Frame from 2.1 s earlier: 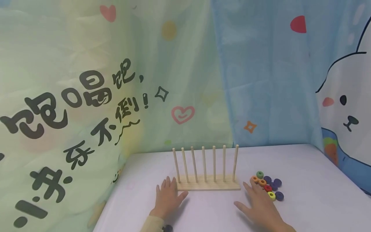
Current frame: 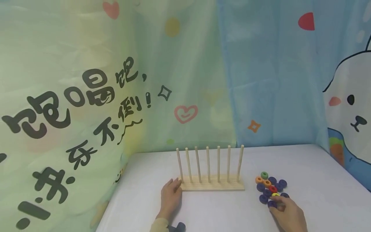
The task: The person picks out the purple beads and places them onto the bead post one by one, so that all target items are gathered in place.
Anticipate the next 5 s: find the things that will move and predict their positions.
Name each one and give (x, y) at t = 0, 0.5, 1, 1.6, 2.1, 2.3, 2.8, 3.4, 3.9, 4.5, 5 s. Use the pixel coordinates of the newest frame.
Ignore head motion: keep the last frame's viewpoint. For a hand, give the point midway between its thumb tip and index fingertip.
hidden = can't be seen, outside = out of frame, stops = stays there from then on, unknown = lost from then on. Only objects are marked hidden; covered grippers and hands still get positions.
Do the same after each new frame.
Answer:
purple bead: (272, 204) (271, 205) (272, 201) (261, 194) (242, 189) (234, 184) (222, 177) (213, 169) (201, 166) (191, 161) (185, 154)
right hand: (273, 200) (271, 202) (272, 198) (262, 192) (242, 185) (235, 181) (223, 174) (215, 167) (204, 165) (193, 160) (187, 153)

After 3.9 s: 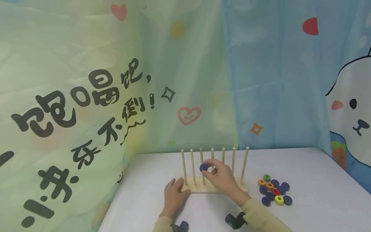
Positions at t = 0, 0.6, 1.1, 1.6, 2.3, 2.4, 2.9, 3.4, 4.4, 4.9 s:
purple bead: (203, 168) (194, 163) (188, 155) (186, 151) (183, 147) (183, 147) (183, 148) (183, 152) (186, 183) (186, 183)
right hand: (207, 166) (197, 161) (191, 154) (189, 150) (186, 145) (186, 146) (186, 147) (185, 151) (189, 150) (197, 152)

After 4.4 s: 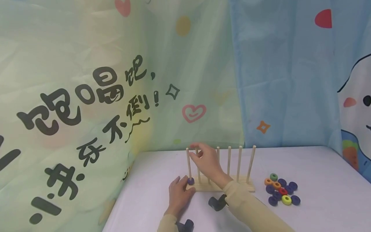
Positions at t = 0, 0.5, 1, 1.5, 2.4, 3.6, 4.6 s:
right hand: (194, 149) (202, 151) (210, 168) (220, 183) (234, 192) (255, 189) (274, 192)

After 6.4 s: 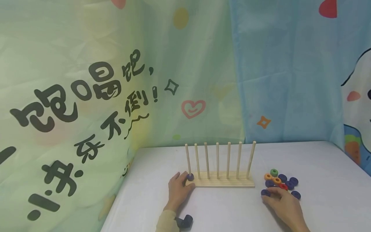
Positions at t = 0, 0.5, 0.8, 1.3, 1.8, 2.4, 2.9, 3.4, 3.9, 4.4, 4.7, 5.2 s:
purple bead: (265, 193) (253, 192) (246, 194) (239, 194) (235, 195) (231, 194) (222, 188) (217, 182) (214, 175) (207, 170) (205, 167) (199, 161)
right hand: (267, 191) (254, 190) (247, 191) (242, 191) (237, 192) (232, 191) (224, 186) (220, 180) (216, 173) (209, 168) (207, 165) (202, 159)

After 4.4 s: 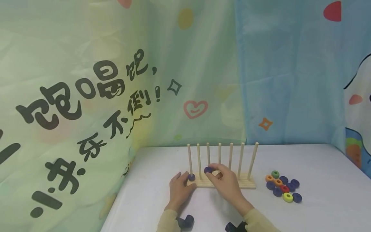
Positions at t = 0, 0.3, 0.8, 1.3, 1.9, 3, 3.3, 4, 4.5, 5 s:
purple bead: (208, 170) (206, 167) (201, 161) (197, 153) (192, 147) (189, 144) (189, 145) (192, 174) stops
right hand: (211, 168) (209, 166) (204, 160) (201, 151) (196, 145) (193, 143) (193, 144) (193, 146) (194, 144) (197, 145)

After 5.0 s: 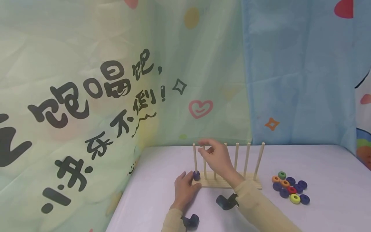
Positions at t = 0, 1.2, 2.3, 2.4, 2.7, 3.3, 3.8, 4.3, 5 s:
right hand: (203, 145) (219, 167) (245, 182) (247, 183) (253, 185) (272, 186) (279, 187) (288, 188) (286, 189)

